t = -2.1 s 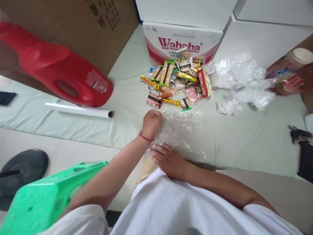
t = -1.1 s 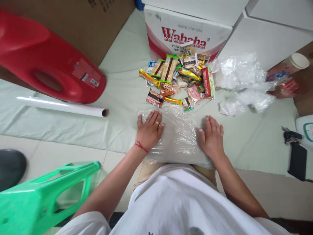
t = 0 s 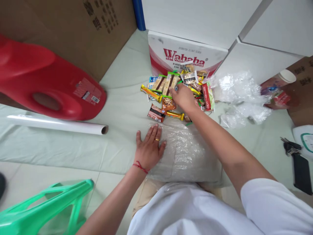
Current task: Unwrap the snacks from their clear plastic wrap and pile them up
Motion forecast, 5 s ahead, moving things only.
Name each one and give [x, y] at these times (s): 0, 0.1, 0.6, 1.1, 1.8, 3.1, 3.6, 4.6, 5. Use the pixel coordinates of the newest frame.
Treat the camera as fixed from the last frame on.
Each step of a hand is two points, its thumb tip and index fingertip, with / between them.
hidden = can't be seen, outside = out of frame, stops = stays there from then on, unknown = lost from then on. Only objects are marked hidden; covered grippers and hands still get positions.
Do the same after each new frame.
clear plastic wrap sheet: [183, 151] [181, 152] [174, 153] [171, 154] [171, 155] [187, 163] [182, 161] [181, 161] [180, 157]
green-edged wafer bar packets: [169, 84] [168, 84] [162, 83] [157, 82] [153, 79] hidden [177, 148] stops
left hand: [164, 142]/[163, 127] [164, 142]/[163, 128] [164, 142]/[163, 128] [164, 142]/[163, 127] [164, 142]/[162, 128] [163, 141]/[162, 128] [163, 141]/[162, 128] [162, 140]/[162, 128] [148, 140]/[147, 126]
right hand: [172, 90]/[176, 91] [167, 86]/[173, 85] unknown

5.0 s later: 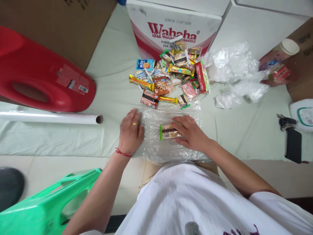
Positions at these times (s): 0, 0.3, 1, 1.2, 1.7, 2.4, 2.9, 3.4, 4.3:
clear plastic wrap sheet: [172, 138] [172, 138] [174, 127] [172, 124] [171, 119] [170, 122] [171, 129] [172, 131] [175, 129]
left hand: [143, 125]/[141, 112] [143, 160]/[154, 156] [143, 143]/[144, 146] [143, 130]/[141, 137] [162, 141]/[168, 136] [175, 137]/[179, 131] [172, 139]/[174, 140] [123, 131]/[126, 124] [173, 139]/[172, 129]
right hand: [174, 139]/[170, 126] [199, 162]/[193, 152] [205, 132]/[202, 132] [199, 121]/[200, 123] [195, 109]/[194, 106] [168, 106]/[169, 107] [175, 137]/[169, 137] [172, 153]/[174, 150] [191, 131]/[185, 133]

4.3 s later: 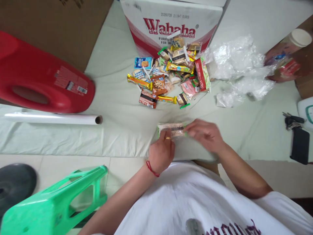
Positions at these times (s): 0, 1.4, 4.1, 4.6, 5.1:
clear plastic wrap sheet: [172, 131] [170, 127] [288, 56] stops
green-edged wafer bar packets: [173, 131] [171, 127] [288, 56] stops
clear plastic wrap sheet: hidden hidden hidden [208, 57] [212, 36]
left hand: [171, 139]/[171, 129] [166, 144]/[173, 133] unknown
right hand: [188, 133]/[183, 134] [173, 140]/[167, 128] unknown

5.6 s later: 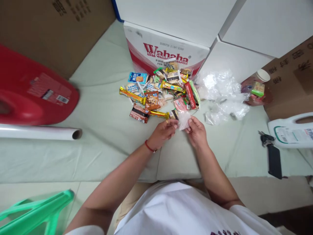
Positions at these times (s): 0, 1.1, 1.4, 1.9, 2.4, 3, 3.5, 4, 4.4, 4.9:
clear plastic wrap sheet: [183, 120] [173, 125] [171, 125] [170, 123] [174, 121] [179, 120] [177, 125] [177, 125] [176, 131] [180, 132]
left hand: [180, 127]/[178, 124] [171, 119]/[166, 124] [171, 119]/[165, 123] [169, 117]/[164, 123] [171, 124]/[168, 120] [164, 121]/[162, 121] [175, 130]/[170, 131] [168, 120]/[164, 124] [167, 119]/[163, 121] [169, 124]/[171, 128]
right hand: [187, 120]/[185, 117] [182, 126]/[181, 127] [171, 135]/[175, 128] [174, 131]/[176, 129] [182, 125]/[182, 128] [194, 122]/[196, 124] [181, 127]/[180, 120] [186, 135]/[181, 132] [186, 145]/[183, 146] [185, 127]/[184, 127]

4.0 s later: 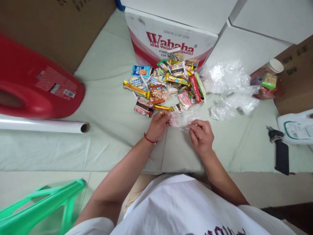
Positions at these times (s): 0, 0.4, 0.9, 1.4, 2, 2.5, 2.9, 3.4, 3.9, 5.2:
clear plastic wrap sheet: [182, 119] [181, 125] [185, 126] [180, 128] [181, 126] [184, 128] [184, 132] [188, 132] [195, 133] [195, 156]
left hand: [173, 114]/[169, 118] [171, 113]/[167, 115] [174, 117]/[175, 122] [174, 116]/[172, 119] [175, 118]/[169, 116] [180, 121]/[176, 122] [164, 117]/[161, 123] [162, 127]/[157, 130] [177, 130]/[178, 133] [174, 148]/[167, 148]
right hand: [190, 129]/[186, 126] [190, 140]/[187, 140] [190, 122]/[188, 121] [190, 125]/[187, 124] [191, 119]/[189, 122] [192, 119]/[190, 123] [204, 125]/[202, 129] [215, 130]/[215, 129] [183, 147]/[180, 144] [223, 132]/[222, 134]

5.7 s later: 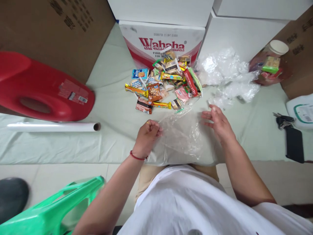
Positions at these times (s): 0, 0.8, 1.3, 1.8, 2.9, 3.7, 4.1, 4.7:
clear plastic wrap sheet: [181, 134] [178, 138] [179, 134] [183, 136] [185, 140] [178, 139] [176, 139] [177, 142]
brown nut snack packet: [155, 92] [155, 92] [155, 92] [155, 92] [155, 92] [154, 94] [158, 84] [138, 108]
left hand: [163, 124]/[158, 127] [150, 129]/[146, 132] [149, 131]/[145, 132] [157, 141]/[152, 143] [166, 131]/[162, 119] [163, 131]/[159, 119] [163, 131]/[159, 119] [162, 131]/[162, 124]
right hand: [209, 109]/[206, 108] [207, 129]/[210, 130] [206, 116]/[206, 106] [196, 164]/[193, 165] [195, 128]/[192, 117] [154, 91]/[161, 88] [153, 87]/[156, 86] [140, 110]/[141, 101]

